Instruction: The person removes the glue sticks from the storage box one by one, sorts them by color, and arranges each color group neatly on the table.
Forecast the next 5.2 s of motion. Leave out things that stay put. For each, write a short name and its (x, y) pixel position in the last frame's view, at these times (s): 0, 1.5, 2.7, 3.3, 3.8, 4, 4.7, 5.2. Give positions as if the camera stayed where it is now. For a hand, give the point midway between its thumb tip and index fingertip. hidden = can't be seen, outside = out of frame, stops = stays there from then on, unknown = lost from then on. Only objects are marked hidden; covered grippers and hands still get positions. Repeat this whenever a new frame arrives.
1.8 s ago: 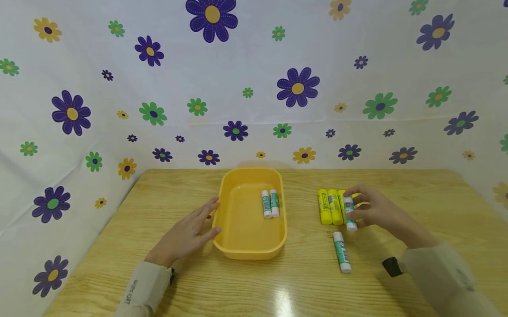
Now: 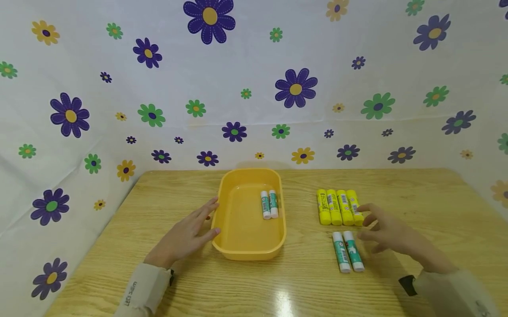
white and green glue stick: (265, 205) (265, 205) (265, 205) (265, 205) (250, 206) (245, 207) (229, 210) (226, 212)
right hand: (355, 218) (282, 170) (256, 176) (250, 182) (250, 184) (247, 187) (232, 195) (225, 199)

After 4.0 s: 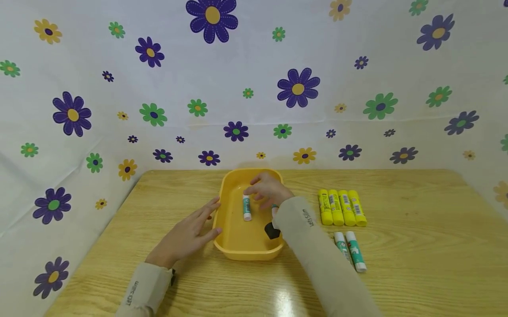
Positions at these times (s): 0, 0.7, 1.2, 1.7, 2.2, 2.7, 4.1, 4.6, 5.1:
white and green glue stick: (247, 207) (230, 210) (227, 211) (226, 207) (235, 200) (242, 194) (276, 185) (289, 187) (304, 193)
right hand: (249, 187) (233, 195) (226, 199) (227, 198) (234, 190) (242, 184) (274, 174) (286, 176) (300, 182)

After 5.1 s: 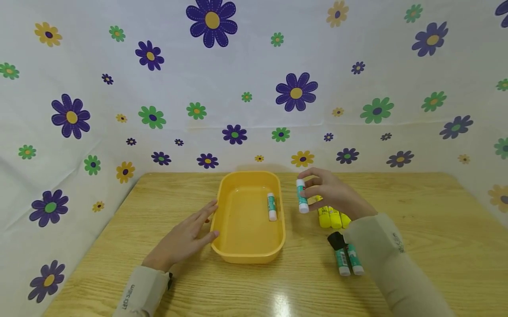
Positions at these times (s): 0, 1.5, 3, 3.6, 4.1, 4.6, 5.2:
white and green glue stick: (302, 195) (346, 218) (364, 251) stops
right hand: (298, 185) (340, 207) (356, 236) (359, 226) (343, 191) (306, 177) (279, 174)

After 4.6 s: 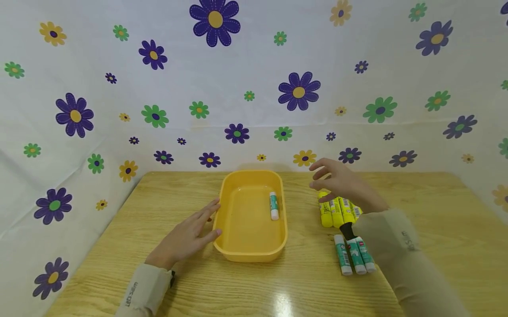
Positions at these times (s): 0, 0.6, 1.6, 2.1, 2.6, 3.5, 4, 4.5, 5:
white and green glue stick: (274, 206) (274, 206) (274, 206) (274, 206) (267, 206) (239, 210) (230, 213) (227, 213) (233, 202)
right hand: (308, 177) (281, 173) (252, 178) (250, 181) (252, 181) (249, 188) (238, 196) (228, 202) (232, 192)

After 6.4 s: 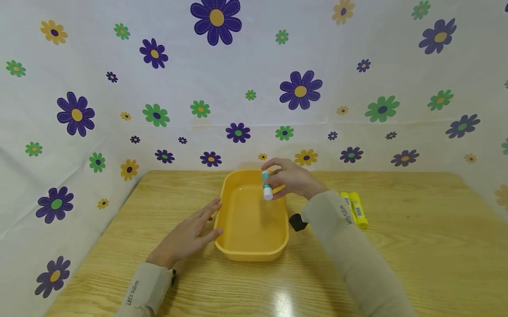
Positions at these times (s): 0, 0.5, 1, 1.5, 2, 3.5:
white and green glue stick: (267, 186) (284, 188) (296, 190) (313, 194) (327, 198) (368, 225)
right hand: (264, 175) (280, 177) (291, 179) (306, 183) (320, 187) (359, 211)

